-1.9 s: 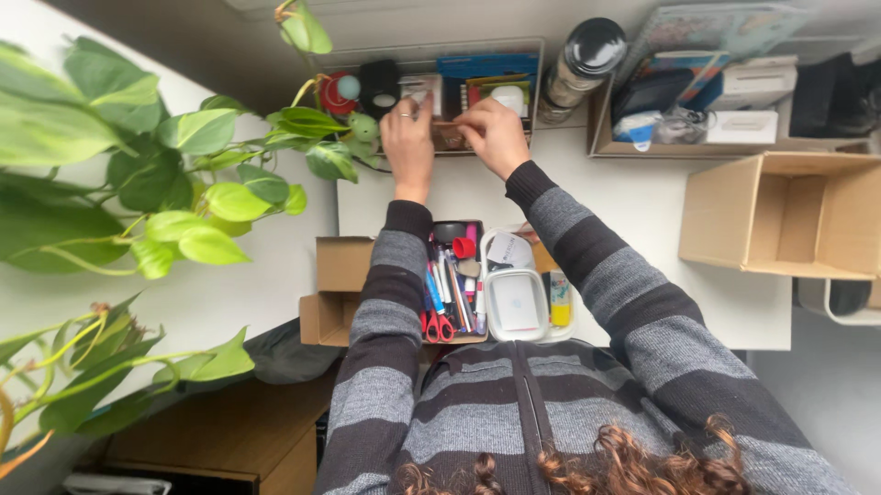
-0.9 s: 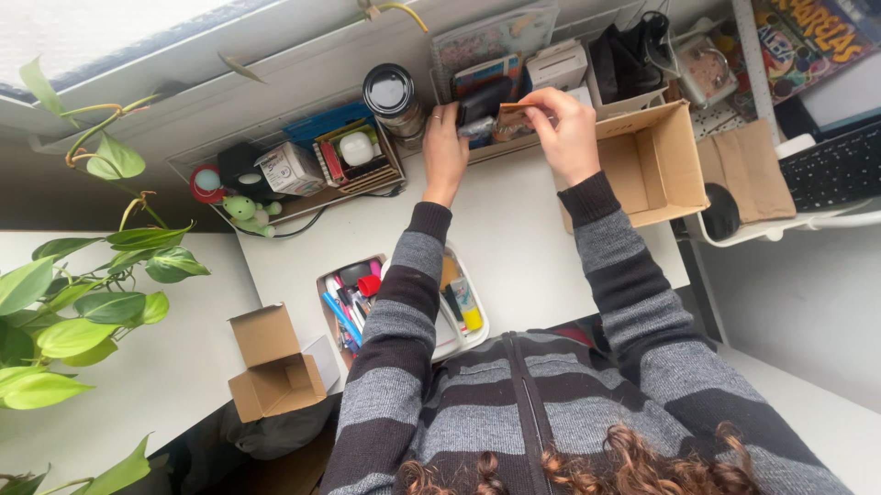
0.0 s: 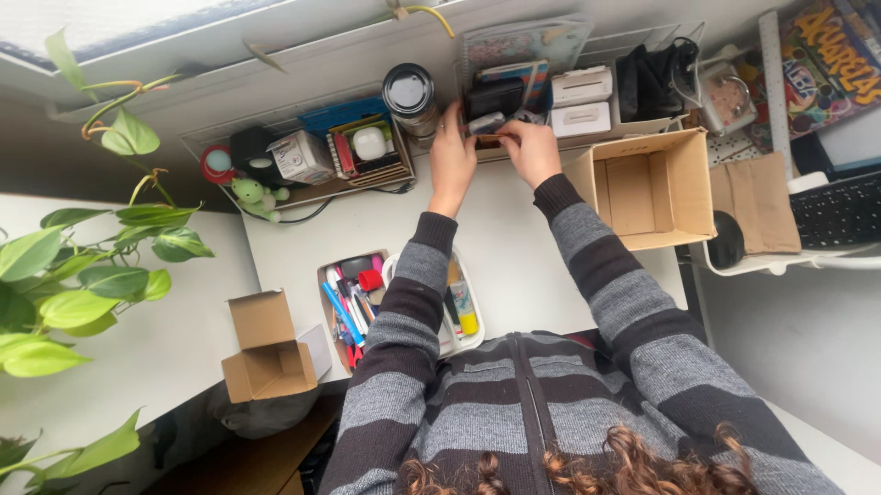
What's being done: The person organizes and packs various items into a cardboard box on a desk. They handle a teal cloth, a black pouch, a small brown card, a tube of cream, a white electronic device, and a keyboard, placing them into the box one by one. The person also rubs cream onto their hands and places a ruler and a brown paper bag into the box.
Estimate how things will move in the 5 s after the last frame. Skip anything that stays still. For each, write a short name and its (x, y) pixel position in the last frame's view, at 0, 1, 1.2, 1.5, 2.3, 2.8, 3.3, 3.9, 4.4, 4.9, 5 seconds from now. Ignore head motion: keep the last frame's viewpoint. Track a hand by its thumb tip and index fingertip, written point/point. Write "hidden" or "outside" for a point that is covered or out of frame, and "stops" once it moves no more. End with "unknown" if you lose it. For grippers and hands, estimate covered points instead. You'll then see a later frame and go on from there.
white plastic basket of supplies: (447, 302) (439, 295) (452, 281) (474, 263) stops
tray of pens and scissors: (355, 302) (355, 302) (355, 302) (355, 302) (380, 296) (375, 258) (362, 256) stops
left hand: (472, 137)/(457, 98) (394, 305)/(390, 295) (415, 296)/(403, 280) (447, 282)/(426, 258) (359, 378)/(334, 375) (367, 321)/(345, 305) (362, 326)/(331, 306) (467, 257)/(462, 217) (574, 260)/(590, 243) (546, 225)/(567, 207) (542, 226)/(555, 205)
right hand: (501, 137)/(500, 130) (458, 256)/(454, 237) (473, 243)/(468, 226) (493, 215)/(488, 193) (389, 249)/(380, 240) (387, 218)/(377, 200) (388, 213)/(382, 198) (474, 209)/(437, 219) (614, 262)/(585, 246) (604, 221)/(567, 277) (589, 199)/(571, 257)

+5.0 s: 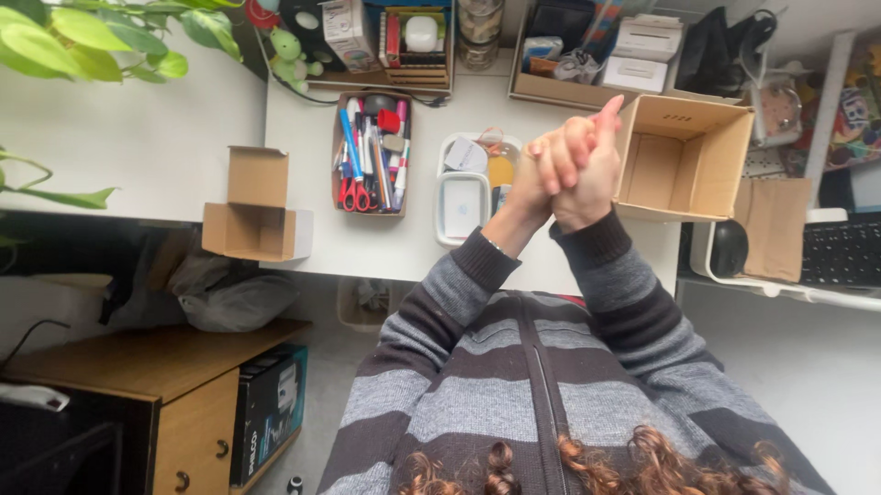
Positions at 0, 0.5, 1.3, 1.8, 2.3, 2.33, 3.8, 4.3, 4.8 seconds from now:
large open cardboard box: (679, 157) (679, 157) (679, 157) (679, 157) (679, 157) (679, 157) (659, 153) (627, 132) (654, 127)
left hand: (569, 137)/(589, 121) (513, 78)/(512, 79) (597, 143)/(599, 107) (570, 128)/(576, 104) (543, 76)/(515, 56) (543, 76)/(514, 57) (618, 185)/(597, 139) (568, 167)/(553, 123) (729, 238)/(751, 223)
right hand: (629, 101)/(591, 162) (525, 94)/(494, 83) (612, 64)/(591, 98) (752, 48)/(794, 12) (780, 67)/(743, 77) (779, 66)/(742, 76) (704, 173)/(712, 150) (664, 169)/(680, 138) (736, 238)/(761, 229)

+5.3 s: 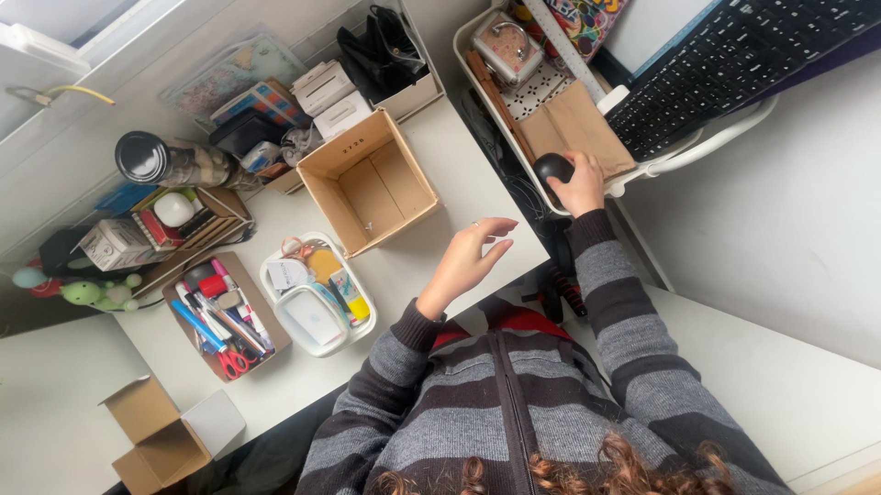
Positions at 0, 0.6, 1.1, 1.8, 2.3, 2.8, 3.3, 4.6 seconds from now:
large open cardboard box: (369, 183) (370, 182) (399, 175) stops
wooden stand pieces: (498, 103) (498, 103) (498, 103) (500, 91) (504, 85) (466, 121) (371, 130) (323, 133)
long white ruler: (564, 48) (564, 48) (564, 48) (564, 48) (564, 48) (564, 48) (564, 48) (544, 15)
left hand: (512, 240)/(516, 223) (345, 230)/(309, 197) (369, 209)/(326, 178) (362, 203)/(332, 174) (365, 217)/(341, 187) (363, 186)/(376, 165) (394, 187)/(360, 133) (361, 154)/(297, 133)
right hand: (551, 180)/(568, 155) (434, 173)/(426, 140) (504, 105)/(520, 85) (485, 98)/(505, 92) (499, 109)/(505, 99) (480, 107)/(449, 92) (416, 106)/(415, 44) (550, 64)/(561, 42)

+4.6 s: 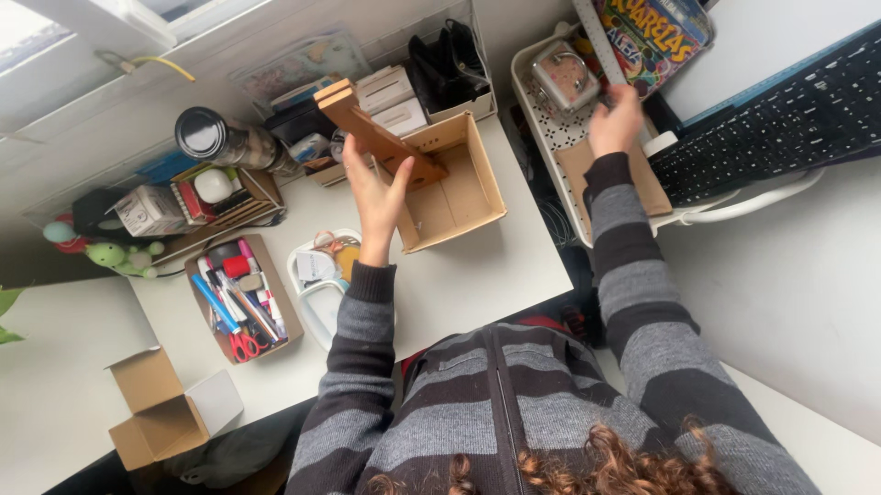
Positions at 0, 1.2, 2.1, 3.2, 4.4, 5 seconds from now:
long white ruler: (603, 52) (622, 35) (367, 141) (366, 164) stops
black keyboard: (764, 124) (764, 124) (764, 124) (777, 119) (466, 140) (496, 115)
left hand: (410, 161)/(352, 132) (422, 165)/(425, 144) (402, 210)/(377, 179) (687, 165)/(715, 97) (413, 119)/(390, 75) (460, 112)/(446, 64)
right hand: (600, 100)/(615, 80) (612, 42)/(627, 8) (410, 176)/(410, 159) (725, 195)/(786, 158) (521, 138)/(538, 95) (497, 173)/(525, 130)

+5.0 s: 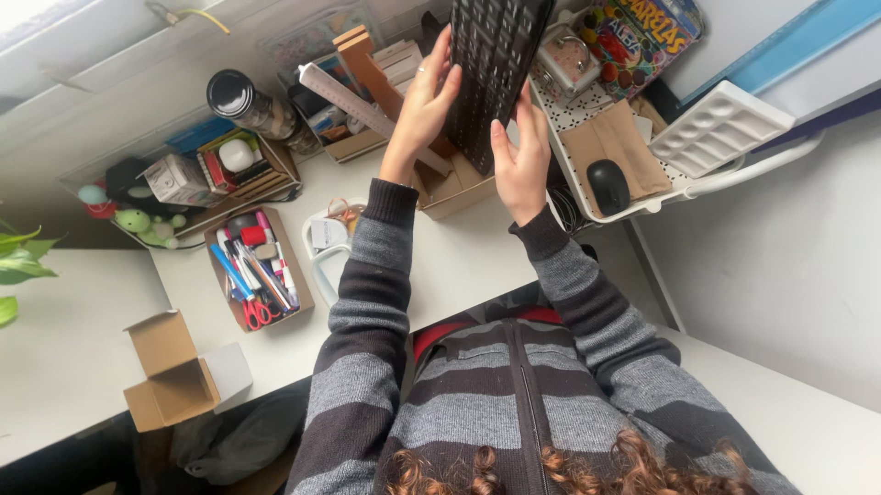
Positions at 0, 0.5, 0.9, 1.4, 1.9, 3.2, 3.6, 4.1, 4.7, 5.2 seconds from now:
wooden stand pieces: (379, 85) (379, 85) (379, 85) (408, 128) (404, 117) (402, 106) stops
long white ruler: (372, 118) (372, 118) (372, 118) (389, 135) (388, 136) (382, 125) stops
black keyboard: (493, 69) (527, 86) (503, 86) (476, 54) (426, 55) stops
tan fabric pouch: (615, 151) (615, 151) (615, 151) (615, 151) (615, 151) (638, 127) (675, 68) (634, 86) (579, 100) (555, 111)
left hand: (461, 73)/(448, 27) (449, 156)/(454, 146) (413, 147)/(352, 126) (404, 133)/(390, 112) (408, 132)/(383, 114) (584, 190)/(589, 162) (604, 143)/(574, 109) (612, 130)/(588, 112) (577, 123)/(542, 91) (512, 148)/(489, 83)
right hand: (494, 123)/(520, 80) (502, 133)/(512, 112) (509, 120)/(517, 94) (514, 61)/(525, 12) (465, 77)/(450, 38) (670, 152)/(680, 139) (720, 108)/(741, 81) (675, 125)/(672, 90) (583, 180)/(620, 110) (589, 133)/(585, 97)

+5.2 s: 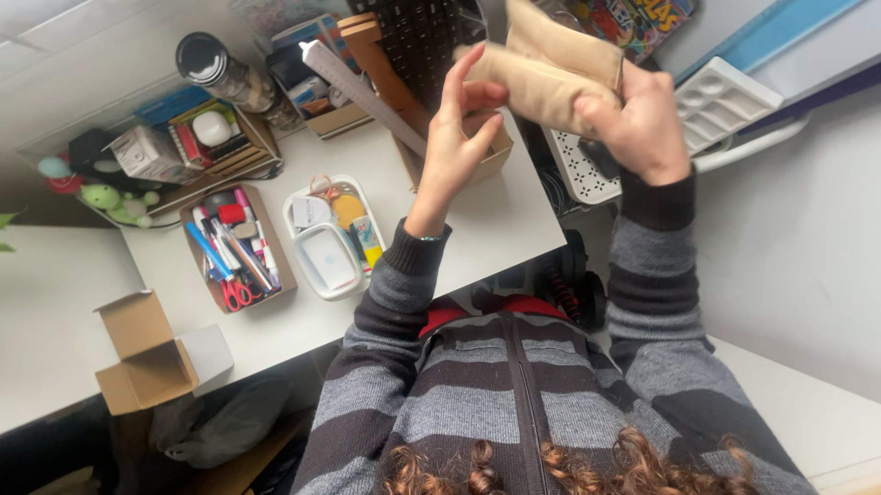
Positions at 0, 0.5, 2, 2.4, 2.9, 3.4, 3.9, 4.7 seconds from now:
tan fabric pouch: (546, 76) (455, 102) stops
black computer mouse: (600, 158) hidden (576, 79) (461, 121) (426, 148) (426, 158) (431, 168) (431, 168)
left hand: (502, 120)/(479, 49) (459, 138)/(434, 118) (485, 132)/(483, 91) (421, 120)/(439, 90) (415, 167)/(407, 144) (414, 172)/(406, 145) (525, 133)/(527, 98) (572, 171)/(578, 142)
right hand: (580, 102)/(577, 65) (444, 117)/(471, 75) (561, 104)/(604, 58) (457, 157)/(460, 88) (426, 175)/(442, 116) (427, 176)/(427, 154) (534, 110)/(544, 80) (602, 126)/(633, 112)

